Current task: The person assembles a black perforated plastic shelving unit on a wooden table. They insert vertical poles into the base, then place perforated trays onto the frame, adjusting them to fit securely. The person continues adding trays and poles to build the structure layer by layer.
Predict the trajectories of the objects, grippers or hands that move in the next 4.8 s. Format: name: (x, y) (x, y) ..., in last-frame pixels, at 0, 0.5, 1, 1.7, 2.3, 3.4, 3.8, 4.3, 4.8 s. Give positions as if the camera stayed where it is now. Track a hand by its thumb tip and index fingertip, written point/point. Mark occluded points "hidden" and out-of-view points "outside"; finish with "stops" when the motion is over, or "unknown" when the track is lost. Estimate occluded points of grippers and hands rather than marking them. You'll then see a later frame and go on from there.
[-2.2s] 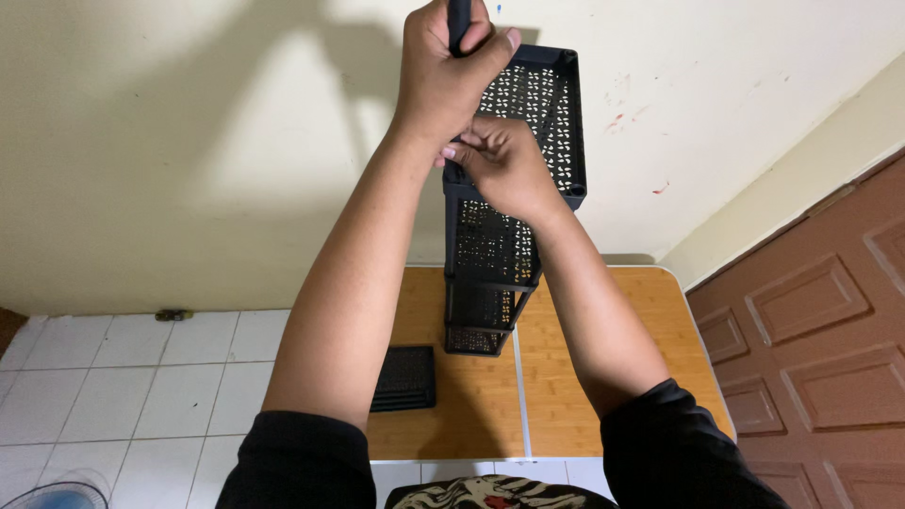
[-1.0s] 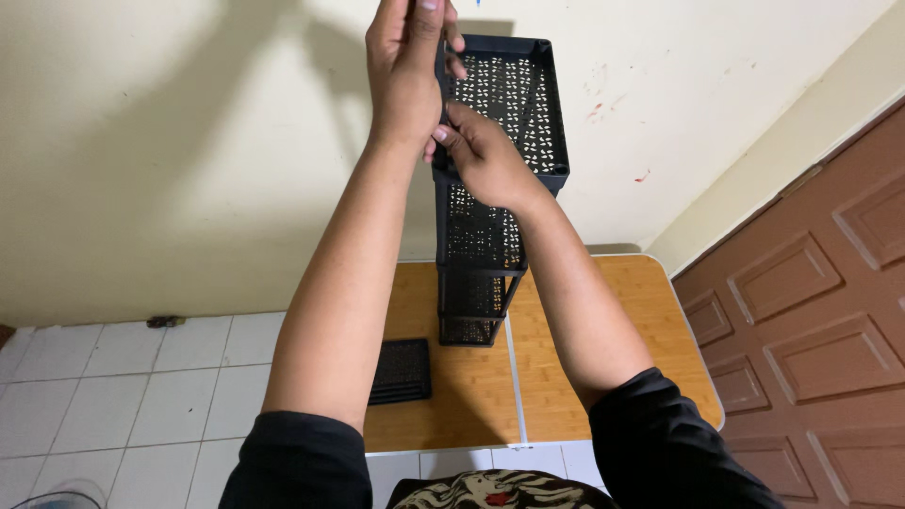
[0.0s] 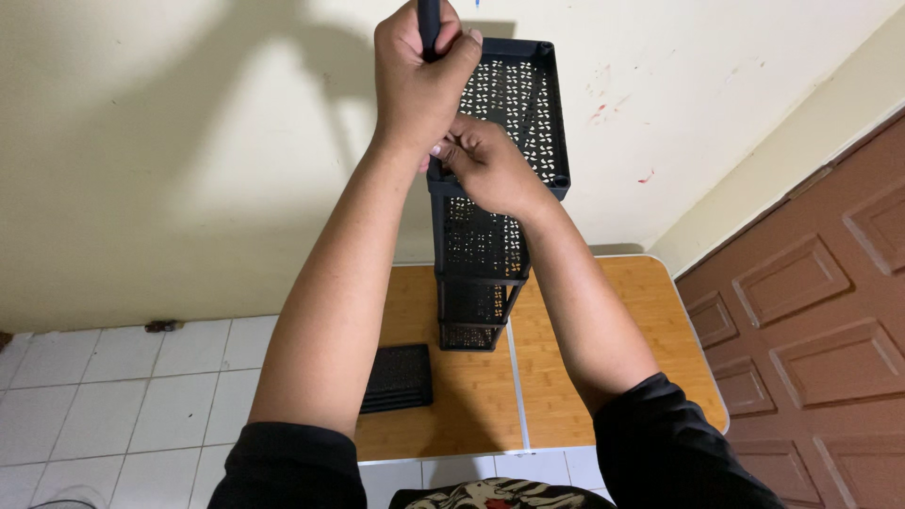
black plastic pole: (430, 49) (435, 42) (443, 82) (440, 94) (431, 50) (428, 78) (430, 78) (427, 51) (426, 44)
left hand: (473, 33)/(443, 56) (478, 44)/(442, 61) (433, 8)/(449, 42) (445, 5)/(450, 62) (491, 14)/(443, 58) (434, 1)/(453, 25) outside/(458, 17) (483, 16)/(444, 52) (481, 35)/(439, 55)
right hand: (432, 146)/(420, 149) (429, 148)/(424, 148) (443, 143)/(434, 131) (443, 140)/(430, 132) (433, 153)/(420, 137) (437, 146)/(424, 141) (438, 146)/(431, 148) (434, 153)/(421, 144) (430, 152)/(420, 147)

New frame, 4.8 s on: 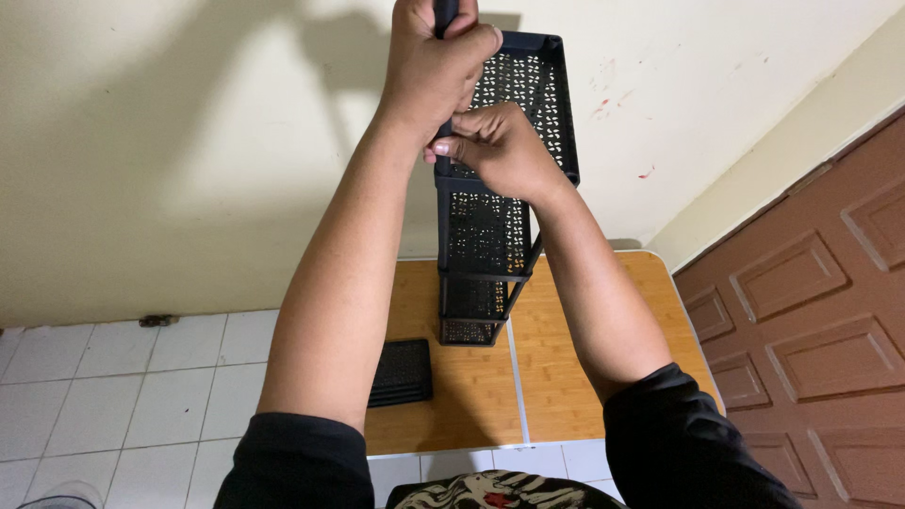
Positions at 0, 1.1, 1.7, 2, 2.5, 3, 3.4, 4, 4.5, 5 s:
black plastic pole: (444, 34) (452, 71) (458, 89) (466, 104) (473, 150) stops
left hand: (491, 29)/(449, 49) (485, 18)/(468, 39) (481, 55)/(469, 61) (459, 90)/(450, 83) (418, 147)/(415, 143) (334, 218)/(335, 215) (307, 242)/(309, 242) (318, 234)/(321, 233) (322, 248)/(324, 251) (340, 256)/(340, 255)
right hand: (437, 147)/(427, 141) (443, 138)/(436, 132) (466, 134)/(466, 93) (474, 141)/(479, 99) (443, 195)/(444, 160) (393, 249)/(404, 212) (369, 258)/(385, 222) (380, 254)/(398, 224) (382, 263)/(395, 231) (391, 265)/(415, 240)

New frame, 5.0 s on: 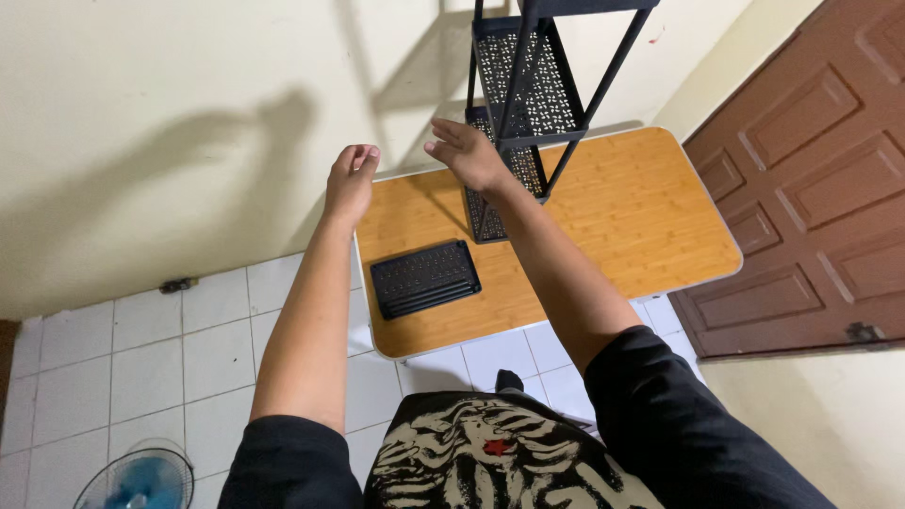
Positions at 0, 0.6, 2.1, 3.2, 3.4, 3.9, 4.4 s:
black plastic pole: hidden hidden hidden (419, 236) (408, 218) (352, 167) (324, 85)
left hand: (375, 150)/(372, 151) (406, 174)/(400, 170) (413, 260)/(408, 250) (399, 243)/(391, 246) (389, 222)/(369, 229) (327, 174)/(309, 168) (280, 79)/(276, 74)
right hand: (427, 146)/(441, 121) (443, 163)/(448, 142) (439, 257)/(437, 237) (438, 228)/(438, 227) (428, 207)/(437, 212) (398, 149)/(403, 155) (381, 90)/(376, 91)

